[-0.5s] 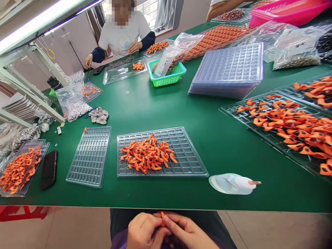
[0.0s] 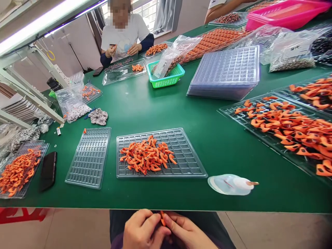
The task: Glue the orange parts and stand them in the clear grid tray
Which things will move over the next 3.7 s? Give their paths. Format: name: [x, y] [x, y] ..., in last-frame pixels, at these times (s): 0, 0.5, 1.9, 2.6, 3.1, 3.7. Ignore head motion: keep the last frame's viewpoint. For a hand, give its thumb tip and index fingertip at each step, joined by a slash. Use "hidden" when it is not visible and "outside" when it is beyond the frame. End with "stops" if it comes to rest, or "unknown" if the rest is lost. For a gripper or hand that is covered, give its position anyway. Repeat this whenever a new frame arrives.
left hand: [163, 226]/[162, 217] [163, 219]/[165, 219] [161, 228]/[157, 232] [157, 225]/[160, 236] [157, 222]/[162, 237] [159, 221]/[161, 236]
right hand: [162, 215]/[158, 226] [162, 213]/[158, 224] [160, 217]/[152, 217] [159, 216]/[153, 216] [159, 215]/[157, 217] [162, 214]/[153, 213]

